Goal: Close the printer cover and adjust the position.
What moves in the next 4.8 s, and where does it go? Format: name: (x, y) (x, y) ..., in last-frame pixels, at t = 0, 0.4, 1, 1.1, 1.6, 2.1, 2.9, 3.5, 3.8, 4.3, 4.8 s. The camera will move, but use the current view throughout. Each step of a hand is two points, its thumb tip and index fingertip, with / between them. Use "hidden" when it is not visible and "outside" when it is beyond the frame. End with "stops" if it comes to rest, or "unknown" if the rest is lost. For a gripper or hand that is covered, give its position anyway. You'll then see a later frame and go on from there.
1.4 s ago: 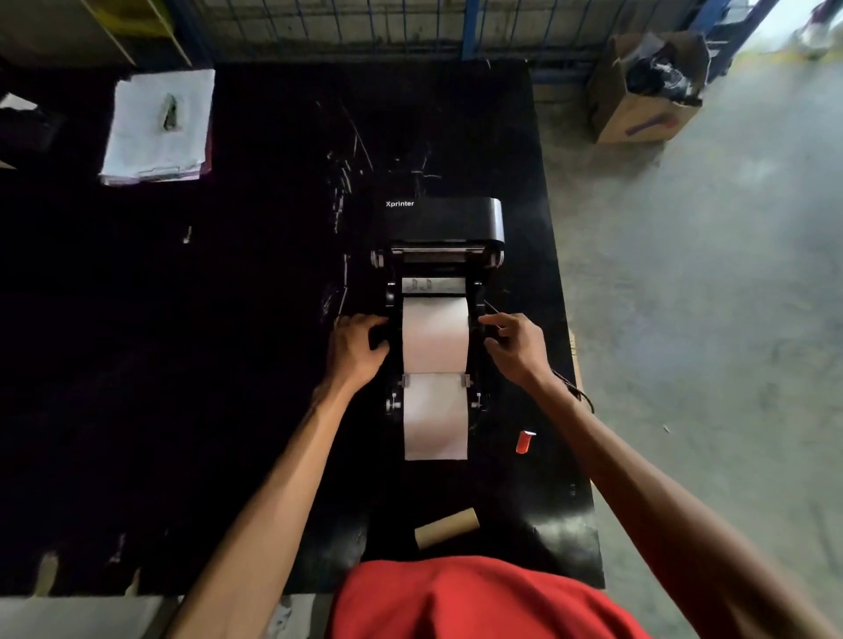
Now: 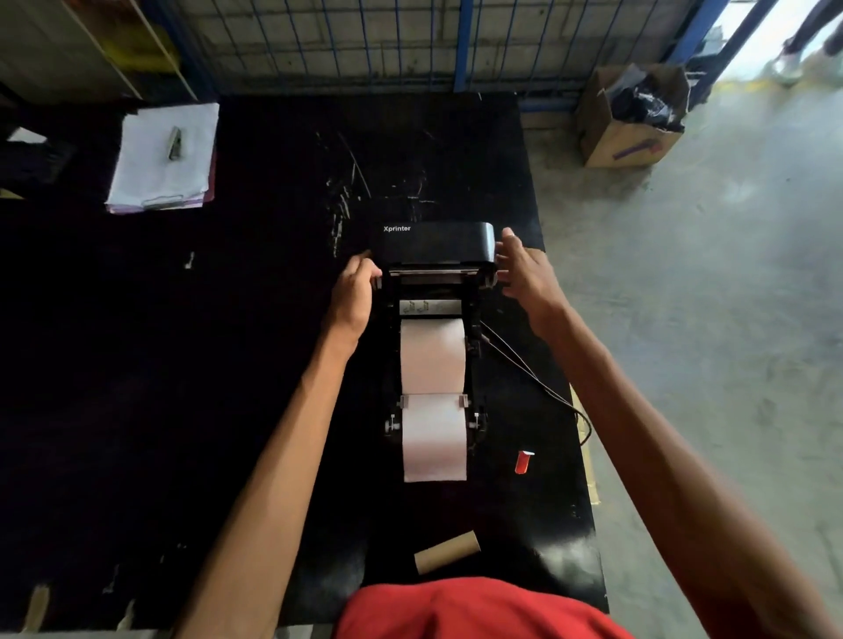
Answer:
black label printer with hinged cover: (435, 327) (437, 357) (434, 372) stops
left hand: (374, 268)/(390, 274) (377, 349)/(377, 374) (397, 428)/(370, 413) (396, 427)/(375, 418) (396, 428)/(384, 409) stops
right hand: (505, 230)/(480, 258) (502, 343)/(489, 361) (482, 423)/(490, 396) stops

